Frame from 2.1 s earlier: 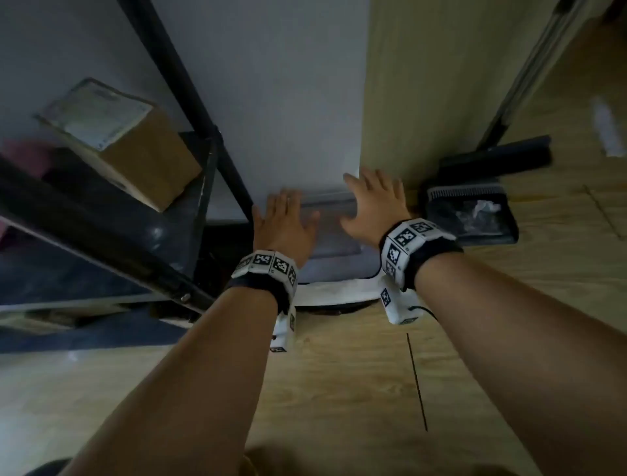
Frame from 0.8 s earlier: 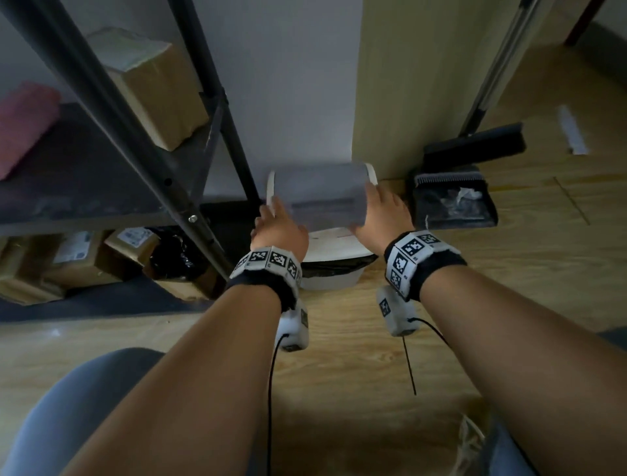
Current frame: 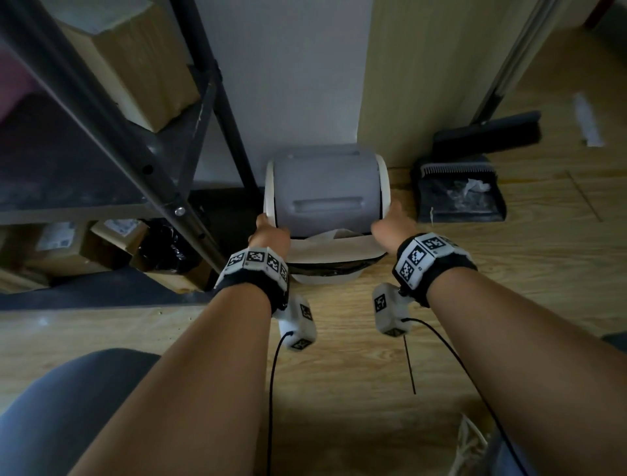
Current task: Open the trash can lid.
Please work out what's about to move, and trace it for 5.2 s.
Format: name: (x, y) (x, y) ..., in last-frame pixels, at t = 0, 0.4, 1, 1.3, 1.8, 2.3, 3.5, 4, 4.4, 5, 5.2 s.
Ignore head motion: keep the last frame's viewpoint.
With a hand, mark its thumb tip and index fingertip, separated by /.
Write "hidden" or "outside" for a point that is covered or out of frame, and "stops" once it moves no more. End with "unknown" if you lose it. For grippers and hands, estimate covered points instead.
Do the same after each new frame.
gray and white trash can lid: (326, 199) (328, 226) (328, 242) (328, 243) (345, 214) (382, 205) (393, 193) (382, 190) (379, 191) (378, 194) (380, 199)
crumpled white paper: (331, 235) (331, 235) (331, 235) (331, 235) (331, 235) (331, 235) (331, 235) (376, 272) (369, 275) (313, 268) (304, 271)
left hand: (280, 233)/(267, 222) (281, 271)/(267, 250) (273, 278)/(264, 280) (270, 276)/(260, 278) (273, 244)/(263, 242) (315, 229)/(303, 227) (342, 261)/(335, 252) (354, 259)/(348, 253) (349, 266)/(351, 284) (294, 269)/(277, 267) (280, 258)/(273, 241)
right hand: (382, 229)/(393, 205) (384, 266)/(391, 242) (390, 273)/(397, 281) (393, 274)/(402, 292) (415, 251)/(424, 272) (454, 247)/(455, 258) (451, 247)/(445, 265) (446, 243)/(445, 266) (445, 246)/(445, 268) (438, 245)/(430, 261) (444, 244)/(440, 265)

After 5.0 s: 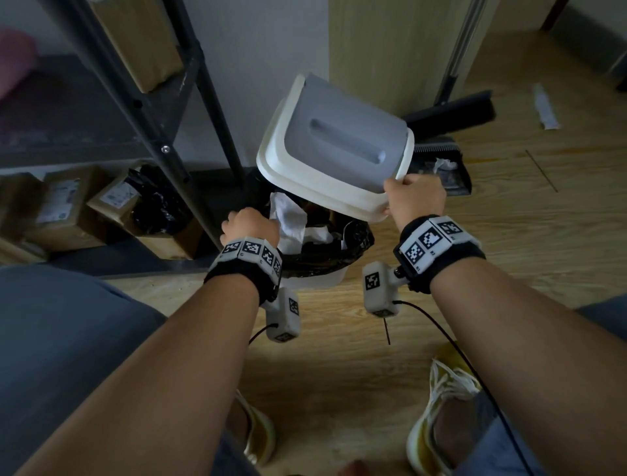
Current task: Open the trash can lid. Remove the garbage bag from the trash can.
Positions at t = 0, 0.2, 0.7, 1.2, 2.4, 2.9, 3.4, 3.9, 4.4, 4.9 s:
gray and white trash can lid: (339, 145) (341, 151) (409, 166) (466, 201) (448, 235) (439, 235) stops
black garbage bag: (313, 240) (313, 240) (313, 240) (313, 240) (313, 240) (313, 240) (313, 240) (313, 240) (313, 240) (301, 216)
left hand: (270, 216)/(256, 219) (256, 203)/(250, 192) (334, 164)/(335, 160) (408, 198)/(404, 191) (417, 218)/(414, 197) (343, 201)/(340, 177) (309, 241)/(296, 218) stops
right hand: (388, 182)/(383, 197) (394, 182)/(391, 200) (460, 202)/(459, 216) (504, 242)/(504, 249) (484, 234)/(485, 226) (415, 198)/(412, 188) (374, 235)/(379, 240) (367, 248)/(365, 250) (371, 237)/(369, 225) (364, 231)/(360, 221)

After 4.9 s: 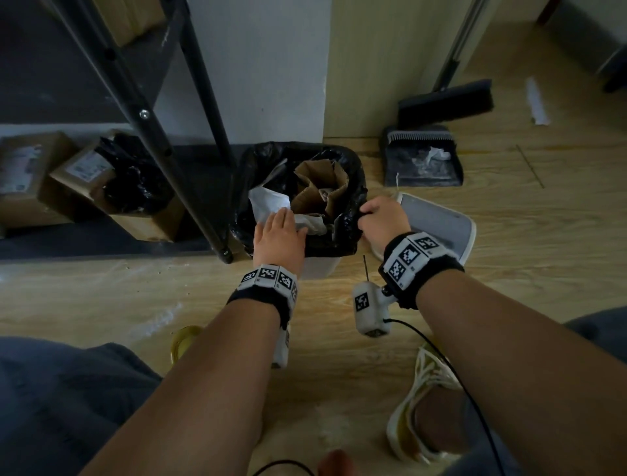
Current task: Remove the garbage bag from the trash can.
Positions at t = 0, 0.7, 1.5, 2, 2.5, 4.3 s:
black garbage bag: (300, 199) (302, 195) (313, 194) (320, 195) (319, 204) (288, 211)
left hand: (304, 224)/(287, 205) (326, 232)/(307, 221) (284, 190)/(289, 185) (286, 160)/(286, 150) (291, 162)/(285, 145) (235, 183)/(235, 186)
right hand: (362, 219)/(358, 208) (350, 186)/(340, 187) (373, 176)/(361, 172) (377, 147)/(386, 153) (363, 161)/(361, 170) (296, 141)/(302, 145)

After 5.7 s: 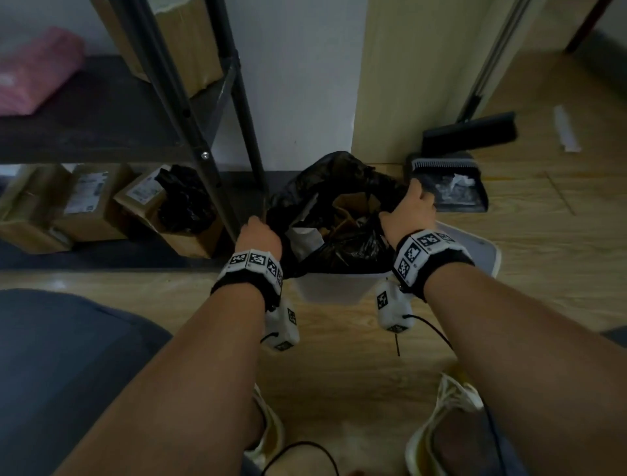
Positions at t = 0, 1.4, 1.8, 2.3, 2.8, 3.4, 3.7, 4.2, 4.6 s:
black garbage bag: (335, 216) (333, 217) (334, 218) (343, 217) (341, 215) (345, 225) (349, 227) (353, 224) (363, 223)
left hand: (262, 228)/(257, 227) (281, 239)/(263, 239) (285, 262)/(278, 261) (273, 233)/(267, 235) (284, 186)/(275, 196) (293, 136)/(295, 156) (298, 135)/(295, 152) (338, 131)/(334, 132) (351, 159)/(357, 131)
right hand: (385, 212)/(414, 183) (383, 200)/(387, 203) (387, 205)/(402, 200) (392, 200)/(404, 203) (400, 203)/(400, 209) (427, 161)/(419, 162) (423, 166)/(418, 156) (423, 131)/(415, 131) (400, 130)/(387, 128)

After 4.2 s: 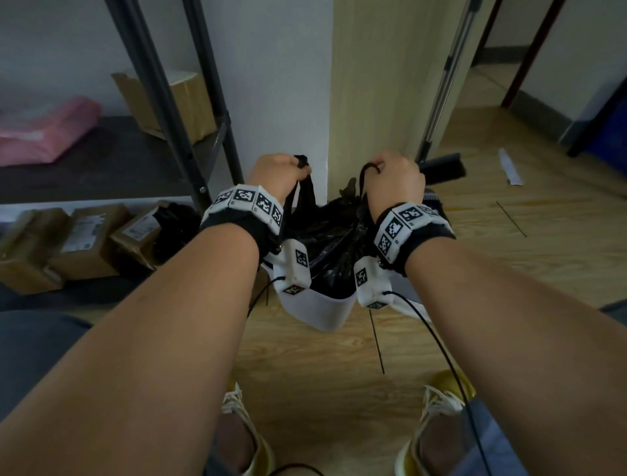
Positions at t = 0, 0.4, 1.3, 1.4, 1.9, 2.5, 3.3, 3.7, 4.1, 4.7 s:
black garbage bag: (328, 240) (336, 240) (341, 239) (339, 240) (336, 243) (335, 243) (324, 245) (323, 249) stops
left hand: (311, 167)/(308, 168) (323, 189)/(327, 167) (337, 179)/(332, 197) (332, 182)/(331, 196) (334, 192)/(336, 200) (314, 182)/(314, 186) (314, 212)/(322, 202) (310, 212)/(317, 206) (305, 211)/(313, 204) (298, 204)/(308, 202)
right hand: (375, 164)/(370, 166) (358, 165)/(349, 164) (360, 181)/(351, 177) (352, 189)/(343, 182) (349, 192)/(338, 190) (347, 195)/(339, 192) (334, 207)/(328, 200) (325, 212)/(319, 211) (324, 222)/(325, 223) (317, 232)/(320, 231)

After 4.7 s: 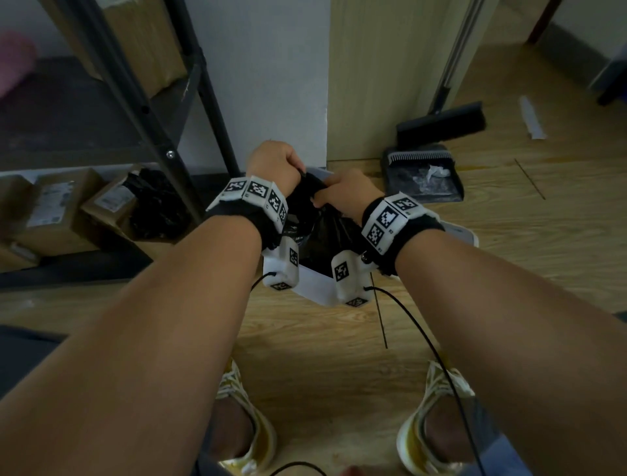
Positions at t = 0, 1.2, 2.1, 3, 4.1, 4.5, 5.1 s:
left hand: (292, 170)/(303, 167) (326, 181)/(323, 158) (251, 183)/(244, 189) (287, 184)/(290, 189) (268, 208)/(263, 214) (281, 195)/(271, 202) (296, 211)/(287, 218)
right hand: (316, 204)/(319, 202) (335, 178)/(330, 183) (380, 183)/(382, 180) (342, 194)/(338, 192) (385, 208)/(392, 200) (379, 206)/(388, 190) (348, 202)/(353, 196)

